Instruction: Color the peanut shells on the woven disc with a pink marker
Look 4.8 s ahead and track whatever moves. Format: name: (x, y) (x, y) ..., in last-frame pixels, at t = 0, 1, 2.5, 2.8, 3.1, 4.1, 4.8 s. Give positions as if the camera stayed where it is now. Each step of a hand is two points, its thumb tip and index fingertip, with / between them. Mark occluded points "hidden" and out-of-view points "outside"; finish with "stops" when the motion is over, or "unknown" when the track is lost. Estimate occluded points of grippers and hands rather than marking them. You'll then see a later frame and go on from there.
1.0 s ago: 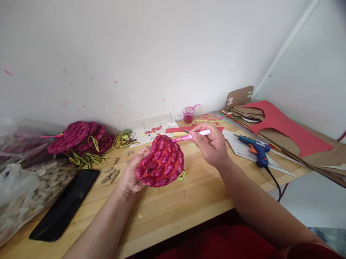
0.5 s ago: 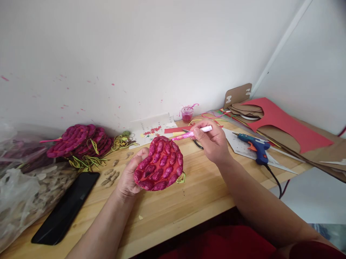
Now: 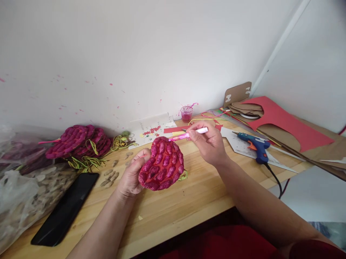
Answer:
left hand: (153, 157)/(146, 162) (153, 156)/(145, 162) (153, 156)/(146, 163) (153, 155)/(146, 162) (159, 157)/(154, 166) unknown
right hand: (190, 131)/(190, 133) (191, 130)/(191, 133) (192, 129)/(192, 132) (192, 128)/(192, 132) (189, 129)/(190, 132) (194, 122)/(197, 127) (195, 123)/(198, 128)

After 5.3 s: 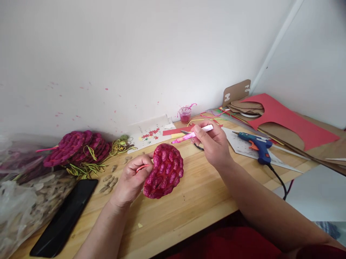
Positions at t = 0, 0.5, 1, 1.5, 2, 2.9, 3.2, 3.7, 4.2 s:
magenta peanut-shell disc: (164, 171) (166, 174) (168, 173) (170, 173) (170, 174) stops
left hand: (154, 164)/(148, 174) (157, 167)/(151, 178) (160, 168)/(154, 178) (163, 170)/(159, 179) (162, 171)/(159, 180) (163, 174)/(160, 185) stops
right hand: (194, 126)/(196, 132) (192, 128)/(194, 133) (193, 129)/(195, 135) (192, 131)/(195, 136) (193, 132)/(196, 138) (194, 134)/(197, 139) (196, 133)/(198, 139) (195, 130)/(200, 137) (193, 129)/(201, 135)

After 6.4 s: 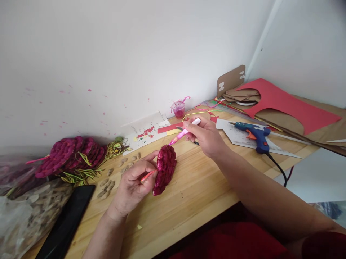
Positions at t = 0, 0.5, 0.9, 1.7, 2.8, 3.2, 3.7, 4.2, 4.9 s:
magenta peanut-shell disc: (165, 169) (165, 169) (165, 169) (165, 169) (164, 166) (162, 165) (163, 166) (163, 166) (145, 153)
left hand: (156, 172)/(157, 178) (155, 173)/(156, 178) (155, 173)/(157, 179) (156, 174)/(156, 179) (154, 169)/(153, 177) (151, 168)/(148, 176) (151, 171)/(150, 178) (152, 167)/(150, 177) (128, 154)/(129, 160)

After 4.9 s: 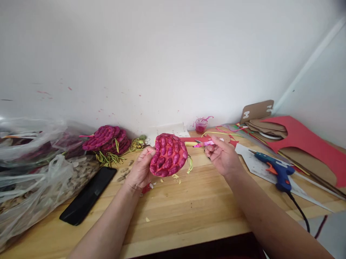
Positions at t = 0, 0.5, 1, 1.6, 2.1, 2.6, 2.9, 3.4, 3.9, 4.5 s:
magenta peanut-shell disc: (169, 155) (164, 149) (166, 150) (167, 151) (166, 150) (164, 152) (159, 152) (101, 191) outside outside
pink and white marker: (205, 144) (205, 144) (210, 136) (207, 119) (206, 123) stops
left hand: (158, 151)/(153, 157) (152, 147)/(151, 152) (156, 148)/(155, 151) (156, 149)/(157, 152) (153, 150)/(155, 152) (153, 149)/(152, 151) (149, 150)/(144, 154) (81, 197)/(75, 203) outside outside
right hand: (211, 136)/(215, 141) (209, 136)/(213, 142) (217, 128)/(218, 137) (206, 115)/(210, 119) (204, 133)/(206, 133) unknown

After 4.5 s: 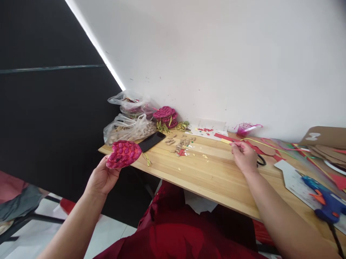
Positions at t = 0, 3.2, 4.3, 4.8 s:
magenta peanut-shell disc: (124, 154) (135, 102) hidden hidden
left hand: (112, 158)/(111, 155) (126, 99)/(126, 102) unknown
right hand: (232, 144)/(231, 146) (229, 146)/(229, 150) (227, 145)/(226, 148) (283, 161)/(279, 151)

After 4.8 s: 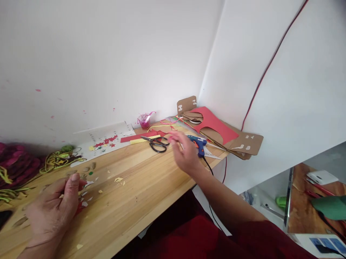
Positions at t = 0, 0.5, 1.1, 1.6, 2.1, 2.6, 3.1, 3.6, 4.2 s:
left hand: (78, 180)/(82, 185) (86, 180)/(88, 186) (57, 173)/(75, 183) (53, 173)/(55, 171) (14, 177)/(19, 176) outside (24, 210)/(38, 202) (36, 226)/(65, 201) (32, 224)/(53, 209)
right hand: (172, 139)/(167, 133) (203, 157)/(202, 151) (200, 154)/(202, 148) unknown

